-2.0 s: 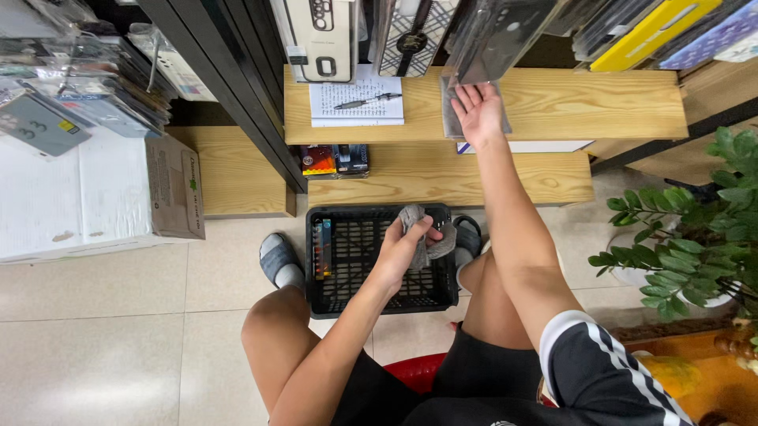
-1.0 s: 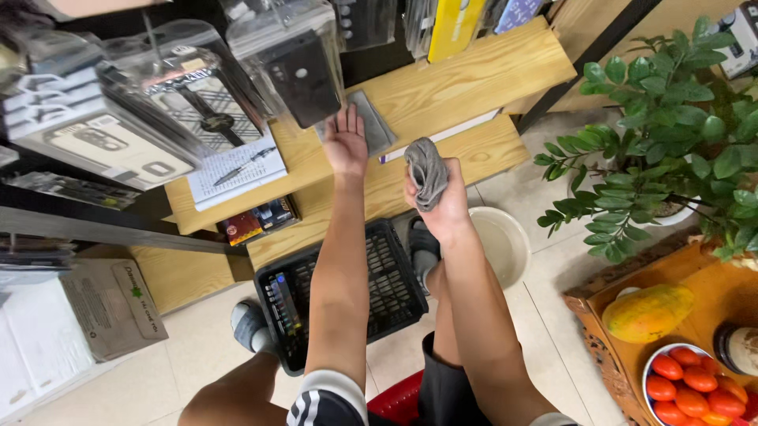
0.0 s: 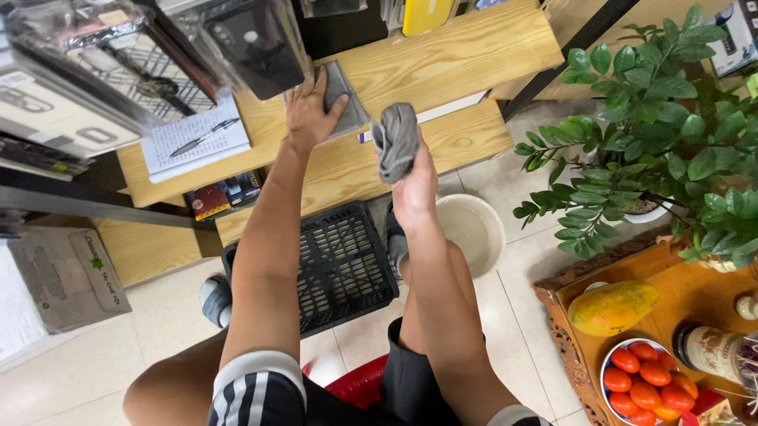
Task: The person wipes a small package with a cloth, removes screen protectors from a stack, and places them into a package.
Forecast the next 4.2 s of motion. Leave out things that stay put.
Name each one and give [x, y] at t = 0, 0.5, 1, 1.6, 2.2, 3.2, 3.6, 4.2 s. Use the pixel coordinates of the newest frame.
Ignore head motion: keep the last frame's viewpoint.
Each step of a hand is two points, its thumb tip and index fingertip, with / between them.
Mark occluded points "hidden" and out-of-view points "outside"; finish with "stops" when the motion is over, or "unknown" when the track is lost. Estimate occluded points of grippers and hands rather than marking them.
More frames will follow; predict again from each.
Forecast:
gray cleaning cloth: [397, 142] [280, 201] [218, 258] [257, 247] [280, 233] [232, 239] [240, 227] [283, 206]
left hand: [346, 98]/[324, 66] [256, 221]/[268, 202] [230, 259]/[211, 248] [266, 258]/[244, 222] [240, 262]/[233, 264] [201, 237]/[180, 211] [181, 243]/[182, 225] [241, 267]/[241, 242]
right hand: [419, 136]/[401, 124] [288, 213]/[290, 195] [268, 221]/[263, 216] [254, 200]/[249, 202] [299, 159]/[302, 166] [251, 239]/[245, 222] [273, 217]/[255, 182] [305, 188]/[290, 161]

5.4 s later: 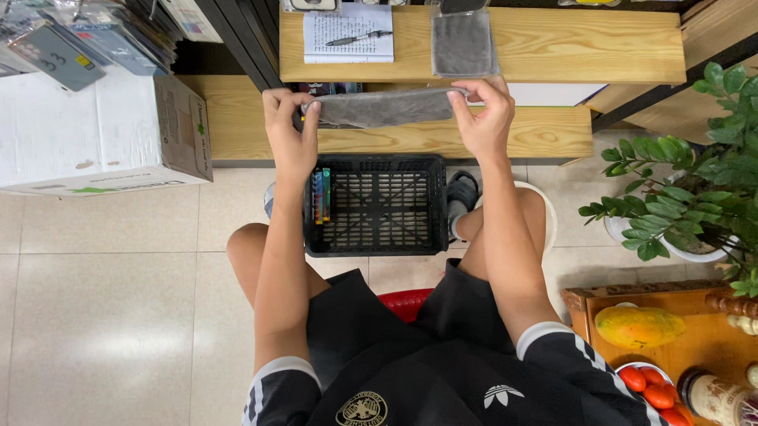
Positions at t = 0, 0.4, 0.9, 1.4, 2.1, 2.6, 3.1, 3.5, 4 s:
left hand: [312, 101]/[313, 100] [303, 100]/[308, 104] [303, 93]/[311, 111] [318, 97]/[323, 101] [293, 90]/[292, 99] [282, 85]/[304, 71] [292, 92]/[291, 111] [288, 87]/[304, 80] [314, 94]/[317, 106]
right hand: [452, 91]/[455, 84] [454, 91]/[455, 90] [472, 81]/[472, 111] [477, 75]/[478, 103] [454, 89]/[454, 92] [461, 87]/[460, 91] [448, 93]/[449, 93] [458, 86]/[458, 91] [449, 86]/[447, 84]

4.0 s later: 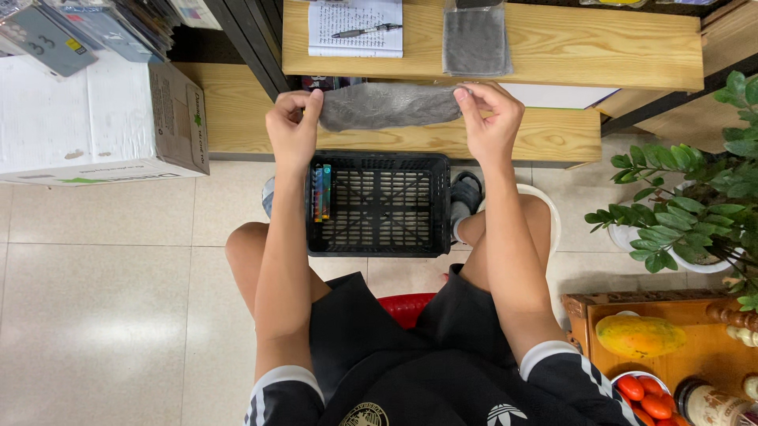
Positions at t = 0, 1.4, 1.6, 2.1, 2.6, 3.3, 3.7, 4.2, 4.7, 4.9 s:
gray cleaning cloth: [388, 105] [395, 128] [396, 124] [386, 116] [372, 122] [394, 135] [386, 122] [461, 88] [469, 80] [470, 79]
dark holographic screen protector box: [327, 192] [327, 192] [327, 192] [327, 192] [327, 192] [327, 192] [327, 192] [327, 192] [336, 184] [345, 191]
left hand: [316, 92]/[319, 104] [393, 134]/[388, 118] [392, 137]/[387, 121] [380, 126]/[380, 119] [359, 115]/[355, 108] [362, 109]/[354, 98] [421, 135]/[418, 124] [359, 161]/[355, 157] [344, 213]/[332, 204] [349, 218]/[334, 207]
right hand: [460, 88]/[459, 86] [389, 128]/[392, 122] [392, 128]/[392, 123] [404, 126]/[385, 117] [388, 145]/[396, 119] [440, 102]/[445, 91] [437, 131]/[409, 118] [488, 88]/[467, 75] [505, 76]/[480, 65] [505, 75]/[481, 64]

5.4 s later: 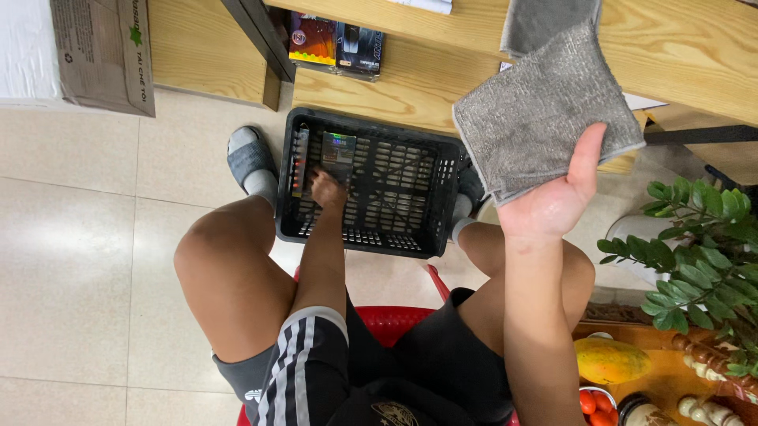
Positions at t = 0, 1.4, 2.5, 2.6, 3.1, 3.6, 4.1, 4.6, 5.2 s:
gray cleaning cloth: [545, 111] [464, 168] [473, 132] [501, 110] [373, 233] [425, 154] [523, 125] [417, 181] [480, 127]
green Airbag screen protector box: [300, 160] [381, 75] [422, 200] [427, 202] [325, 88] [398, 184] [401, 148] [347, 96] [404, 164]
dark holographic screen protector box: [336, 160] hidden [354, 342] stops
left hand: [338, 176]/[320, 171] [375, 133]/[360, 92] [427, 172]/[461, 166] [427, 179]/[467, 180] [243, 89]/[338, 59] [398, 119]/[431, 140] [417, 160]/[410, 94] [309, 80]/[290, 43] [411, 143]/[412, 121]
right hand: [605, 118]/[572, 85] [419, 183]/[445, 143] [488, 168]/[495, 88] [537, 141]/[502, 94] [397, 276]/[361, 227] [409, 198]/[412, 127] [577, 141]/[524, 95] [403, 197]/[402, 214] [475, 155]/[453, 110]

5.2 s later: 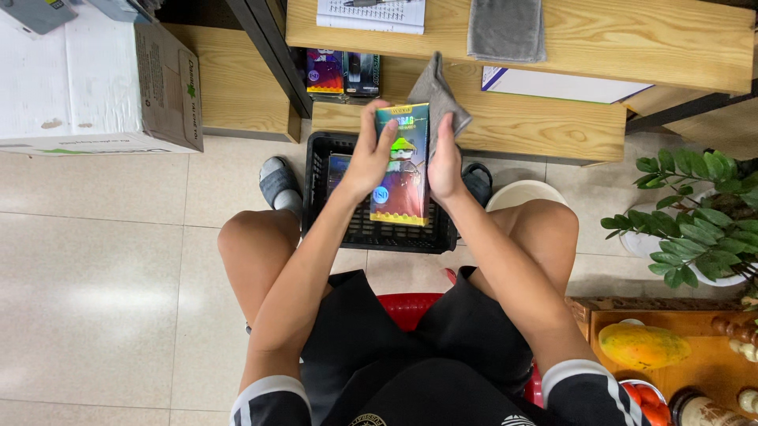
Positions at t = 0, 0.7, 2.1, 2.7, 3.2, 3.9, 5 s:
gray cleaning cloth: [438, 97] [432, 133] [429, 97] [421, 149] [394, 163] [467, 95] [372, 182]
green Airbag screen protector box: [400, 163] [349, 117] [406, 172] [342, 107] [349, 119] [417, 184] [330, 110]
left hand: [392, 123]/[392, 107] [302, 80]/[315, 80] [427, 120]/[420, 103] [299, 81]/[313, 45] [331, 84]/[300, 66] [427, 146]/[419, 118] [291, 96]/[283, 116]
right hand: [435, 114]/[419, 91] [463, 127]/[431, 113] [444, 107]/[442, 63] [436, 134]/[412, 122] [381, 173]/[390, 129] [491, 86]/[492, 70] [363, 208]/[338, 185]

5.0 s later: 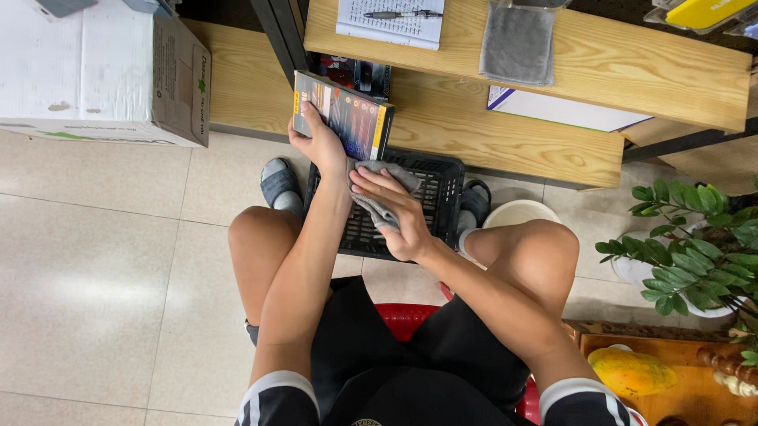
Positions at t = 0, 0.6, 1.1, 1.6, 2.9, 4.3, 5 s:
gray cleaning cloth: [384, 189] [473, 132] [428, 123] [455, 138] [605, 262] hidden hidden
green Airbag screen protector box: [343, 116] [403, 116] [401, 142] [390, 111] [395, 124] [382, 149] [400, 133]
left hand: [307, 100]/[296, 118] [410, 123]/[401, 103] [417, 140]/[412, 127] [398, 120]/[388, 106] [398, 116]/[396, 111] [385, 134]/[351, 107] [427, 166]/[397, 91]
right hand: [374, 214]/[350, 189] [475, 147]/[480, 126] [427, 149]/[422, 110] [466, 111]/[467, 117] [630, 251]/[631, 242] [422, 133]/[411, 122] [421, 165]/[419, 147]

